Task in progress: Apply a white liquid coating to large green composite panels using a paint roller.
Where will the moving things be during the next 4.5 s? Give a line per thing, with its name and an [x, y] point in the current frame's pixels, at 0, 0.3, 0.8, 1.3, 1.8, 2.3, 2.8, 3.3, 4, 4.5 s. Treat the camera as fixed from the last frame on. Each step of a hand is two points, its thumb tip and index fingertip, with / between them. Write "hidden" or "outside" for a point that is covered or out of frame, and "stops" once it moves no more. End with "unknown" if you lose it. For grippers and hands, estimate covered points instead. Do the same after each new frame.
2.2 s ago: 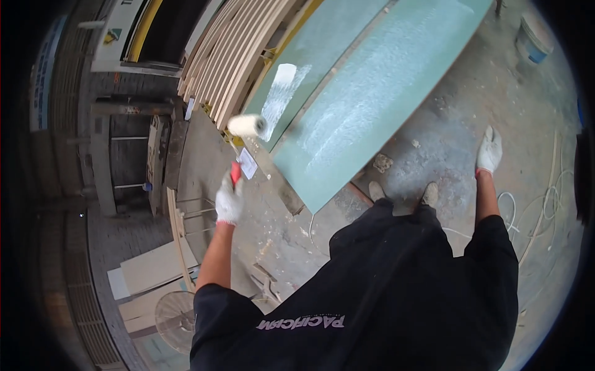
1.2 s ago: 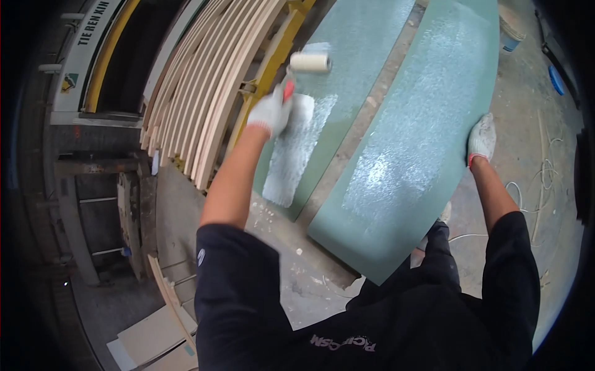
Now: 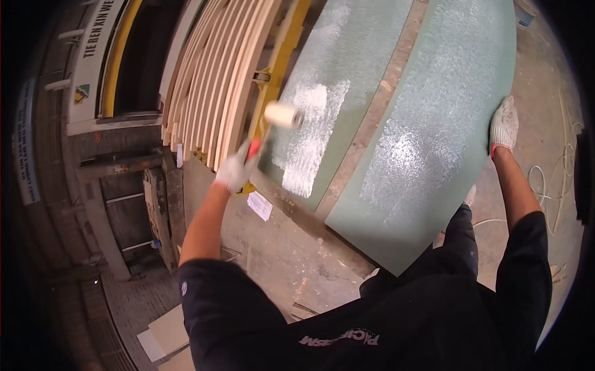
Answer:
paint roller with red handle: [282, 116] [285, 137] [324, 114] [360, 35] [329, 113] [311, 161] [261, 204] [261, 182] [281, 178] [263, 174]
left hand: [254, 157]/[248, 141] [254, 177]/[247, 157] [294, 168]/[284, 144] [336, 73]/[324, 63] [298, 158]/[289, 140] [285, 209]/[275, 193] [294, 253]/[274, 245] [287, 210]/[281, 213] [304, 214]/[292, 212] [284, 209]/[275, 206]
right hand: [507, 95]/[508, 99] [505, 98]/[504, 101] [504, 91]/[501, 96] [498, 87]/[491, 95] [500, 94]/[494, 98] [500, 87]/[493, 94] [494, 92]/[495, 82] [505, 73]/[500, 79] [515, 76]/[515, 80] [514, 71]/[507, 78]

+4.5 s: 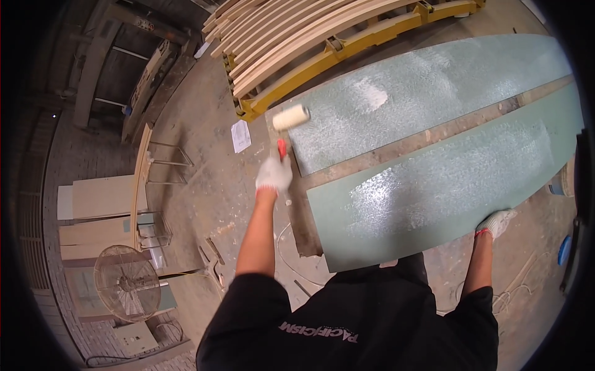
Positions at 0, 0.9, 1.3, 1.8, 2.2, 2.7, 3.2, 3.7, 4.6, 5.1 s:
paint roller with red handle: [290, 118] [362, 73] [298, 113] [431, 69] [318, 138] [339, 142] [373, 124] [300, 144] [314, 114] [284, 119]
left hand: [285, 157]/[278, 149] [320, 96]/[318, 81] [257, 135]/[258, 118] [400, 76]/[389, 67] [270, 154]/[275, 134] [292, 161]/[295, 139] [321, 144]/[325, 121] [259, 167]/[259, 149] [280, 147]/[274, 129] [275, 156]/[267, 155]

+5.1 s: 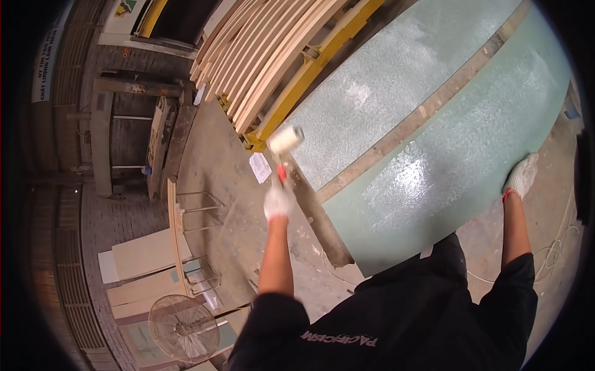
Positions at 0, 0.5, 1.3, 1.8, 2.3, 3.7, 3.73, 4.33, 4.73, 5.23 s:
paint roller with red handle: [284, 140] [277, 123] [361, 52] [340, 114] [350, 94] outside outside [311, 153] outside [457, 18]
left hand: [286, 177]/[279, 177] [278, 160]/[273, 161] [331, 79]/[323, 69] [301, 143]/[298, 129] [314, 124]/[308, 106] outside outside [282, 187]/[272, 176] outside [449, 20]/[435, 6]
right hand: [534, 153]/[531, 157] [533, 147]/[529, 151] [533, 157]/[531, 161] [534, 154]/[534, 158] [517, 164]/[517, 163] unknown

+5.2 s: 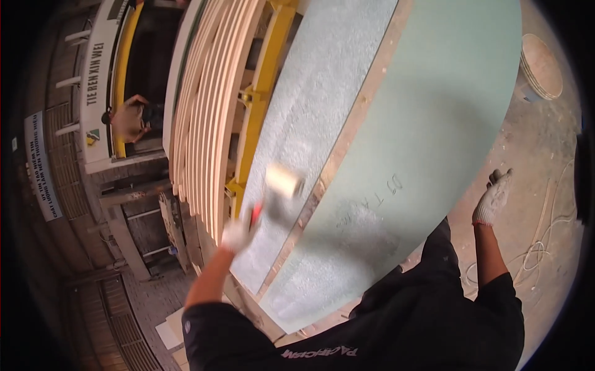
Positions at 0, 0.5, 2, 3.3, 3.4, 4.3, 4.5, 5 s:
paint roller with red handle: [283, 180] [366, 6] [307, 293] [268, 307] [280, 318] [288, 326] [276, 319] [272, 319]
left hand: [258, 223]/[250, 206] [335, 33]/[323, 27] [292, 316]/[284, 304] [283, 329]/[276, 326] [295, 341]/[286, 337] [306, 347]/[295, 344] [296, 339]/[287, 336] [293, 335]/[288, 333]
right hand: [506, 175]/[508, 169] [508, 207]/[515, 203] [461, 274]/[463, 266] [428, 252]/[436, 259] [430, 254]/[436, 261] [408, 274]/[414, 281] [409, 272]/[414, 276] [419, 269]/[419, 266]

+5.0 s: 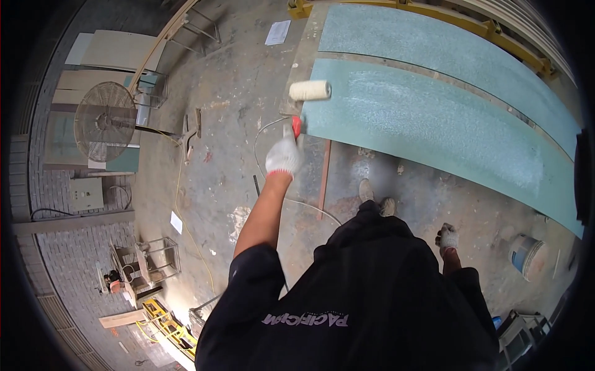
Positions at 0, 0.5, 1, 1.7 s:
paint roller with red handle: [309, 91] [301, 114] [364, 124] [315, 119]
left hand: [301, 138]/[288, 128] [254, 154]/[247, 132] [305, 117]/[316, 99] [262, 107]/[280, 91]
right hand: [445, 226]/[443, 224] [439, 234]/[436, 237] [386, 258]/[385, 257] [352, 263]/[345, 258]

